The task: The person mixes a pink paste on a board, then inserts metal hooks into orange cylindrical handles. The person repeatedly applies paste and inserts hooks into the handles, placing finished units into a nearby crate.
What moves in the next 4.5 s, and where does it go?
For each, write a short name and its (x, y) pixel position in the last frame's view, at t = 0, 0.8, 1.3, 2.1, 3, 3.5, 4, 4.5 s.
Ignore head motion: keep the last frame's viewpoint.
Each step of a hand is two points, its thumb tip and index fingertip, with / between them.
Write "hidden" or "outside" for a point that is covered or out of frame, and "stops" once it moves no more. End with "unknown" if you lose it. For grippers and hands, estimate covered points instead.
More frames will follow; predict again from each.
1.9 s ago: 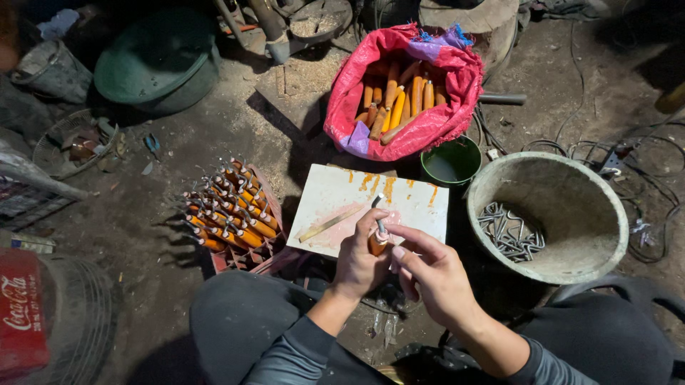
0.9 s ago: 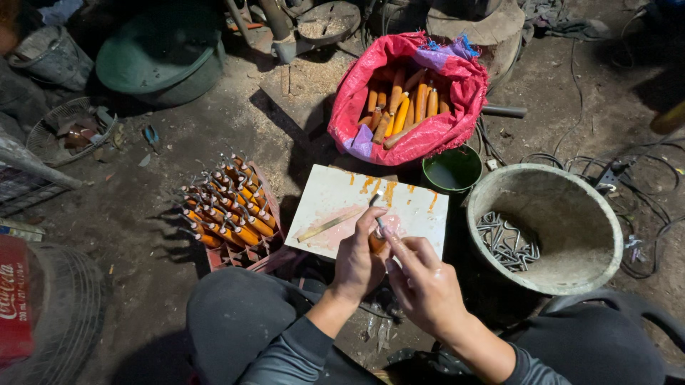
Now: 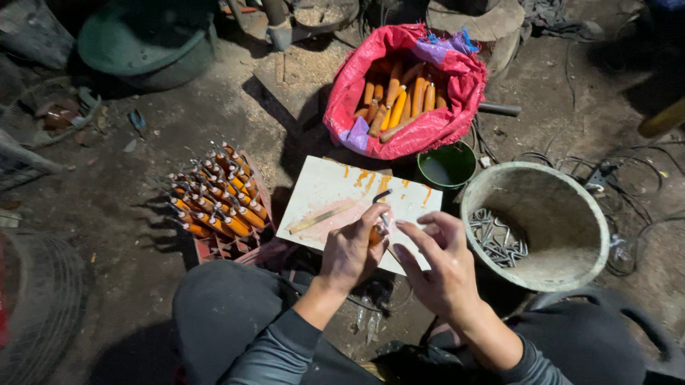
orange wooden handle with metal hook: (375, 234) (354, 249) (350, 253) (374, 242) (363, 234) (368, 231) stops
left hand: (381, 235)/(383, 203) (387, 241)/(401, 212) (390, 246)/(404, 218) (383, 243)/(392, 206) (375, 232)/(369, 192) (383, 231)/(368, 195) (386, 231)/(371, 196) (380, 232)/(365, 194)
right hand: (400, 249)/(402, 224) (397, 255)/(395, 226) (395, 258)/(401, 238) (395, 254)/(399, 227) (380, 253)/(379, 216) (389, 249)/(394, 213) (387, 251)/(382, 216) (374, 264)/(382, 213)

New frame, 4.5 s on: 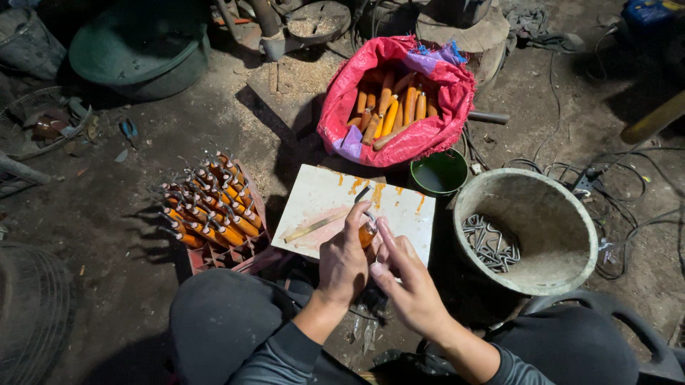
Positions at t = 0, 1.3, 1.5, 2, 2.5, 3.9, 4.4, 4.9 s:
orange wooden handle with metal hook: (365, 235) (355, 236) (338, 227) (333, 226) (333, 226) (360, 238) (358, 238) (349, 231)
left hand: (378, 239)/(363, 202) (371, 230)/(346, 198) (355, 218)/(332, 192) (348, 215)/(323, 189) (348, 217)/(323, 190) (377, 240)/(358, 200) (373, 238)/(356, 203) (365, 222)/(344, 191)
right hand: (373, 271)/(379, 221) (398, 244)/(398, 234) (407, 233)/(411, 230) (394, 264)/(399, 253) (386, 264)/(384, 253) (394, 242)/(372, 220) (381, 251)/(373, 222) (377, 267)/(398, 270)

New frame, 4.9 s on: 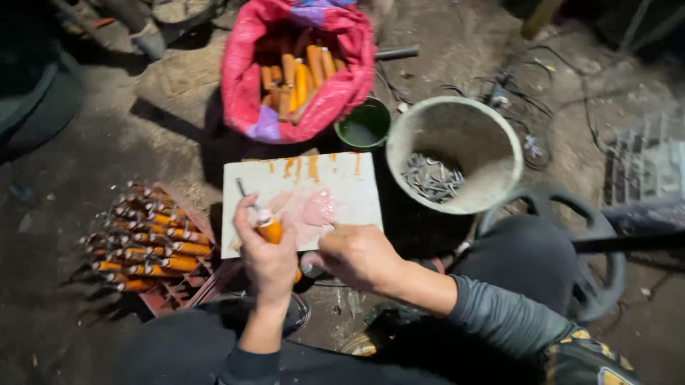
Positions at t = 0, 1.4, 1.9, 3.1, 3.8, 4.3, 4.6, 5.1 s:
orange wooden handle with metal hook: (273, 235) (224, 220) (266, 213) (305, 228) (302, 223) (299, 228) (297, 226) (305, 233)
left hand: (288, 219)/(252, 196) (238, 204)/(203, 189) (282, 202)/(255, 180) (321, 217)/(298, 196) (317, 220)/(292, 197) (317, 225)/(286, 200) (320, 233)/(286, 197) (322, 235)/(298, 199)
right hand: (314, 262)/(336, 256) (368, 139)/(372, 140) (456, 153)/(463, 157) (349, 287)/(348, 278) (306, 240)/(298, 204) (296, 255)/(287, 210) (301, 253)/(279, 232) (314, 239)/(281, 224)

